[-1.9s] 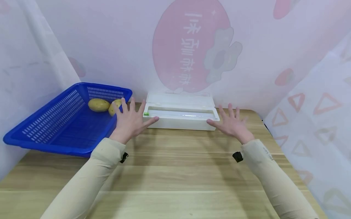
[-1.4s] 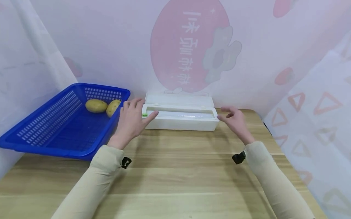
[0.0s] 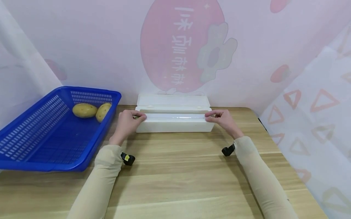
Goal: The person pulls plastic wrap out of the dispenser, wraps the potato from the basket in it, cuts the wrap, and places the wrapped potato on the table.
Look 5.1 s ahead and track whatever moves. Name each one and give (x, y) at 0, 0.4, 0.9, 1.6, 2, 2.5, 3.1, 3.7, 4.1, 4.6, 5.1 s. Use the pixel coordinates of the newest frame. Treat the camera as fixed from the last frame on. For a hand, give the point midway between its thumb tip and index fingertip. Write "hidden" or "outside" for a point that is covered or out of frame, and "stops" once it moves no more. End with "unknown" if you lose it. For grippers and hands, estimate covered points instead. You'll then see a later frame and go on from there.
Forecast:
clear plastic wrap sheet: (175, 117) (175, 118) (173, 118) (174, 117) (174, 117) (174, 117) (175, 116) (175, 114) (174, 113) (175, 110) (176, 106)
left hand: (140, 116) (139, 115) (138, 114) (139, 114) (139, 114) (139, 115) (142, 112) (139, 111) (138, 110) (137, 102) (136, 94)
right hand: (200, 117) (199, 117) (193, 117) (195, 116) (194, 116) (194, 115) (197, 112) (197, 110) (198, 107) (199, 101) (202, 96)

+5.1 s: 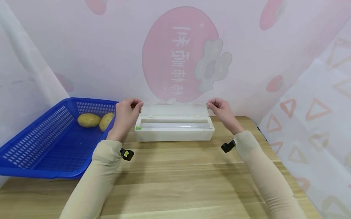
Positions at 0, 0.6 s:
left hand: (136, 104) (137, 91)
right hand: (200, 105) (204, 96)

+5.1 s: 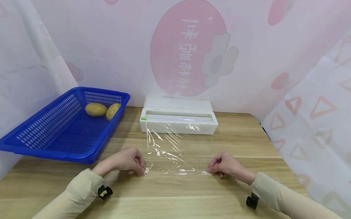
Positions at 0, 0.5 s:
left hand: (137, 170) (143, 156)

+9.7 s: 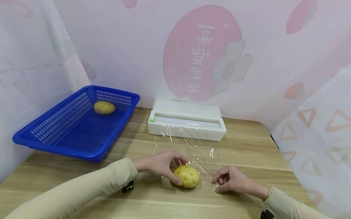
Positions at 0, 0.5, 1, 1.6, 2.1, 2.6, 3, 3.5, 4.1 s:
yellow potato: (186, 176) (188, 161) (186, 162) (184, 161) stops
clear plastic wrap sheet: (186, 156) (186, 153) (186, 153) (186, 155) (185, 156) (185, 150) (184, 146) stops
left hand: (178, 172) (181, 163) (175, 161) (151, 177) (146, 178) (148, 161) (153, 152) (170, 154) (179, 159)
right hand: (208, 186) (208, 187) (208, 188) (204, 185) (207, 186) (207, 176) (205, 162) (205, 159) (206, 158)

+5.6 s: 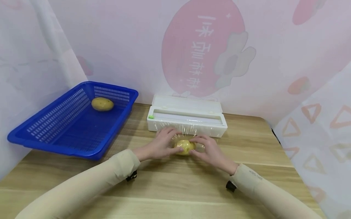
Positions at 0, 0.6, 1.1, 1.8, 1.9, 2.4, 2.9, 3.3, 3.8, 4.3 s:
yellow potato: (184, 147) (184, 144) (182, 142) (182, 140) (182, 139) (182, 139) (182, 139) (182, 139) (185, 137) (184, 136)
left hand: (177, 142) (176, 146) (174, 141) (174, 139) (174, 138) (173, 139) (172, 137) (173, 137) (176, 134) (175, 134)
right hand: (183, 146) (183, 142) (181, 140) (180, 140) (180, 140) (181, 140) (182, 141) (182, 141) (182, 138) (181, 137)

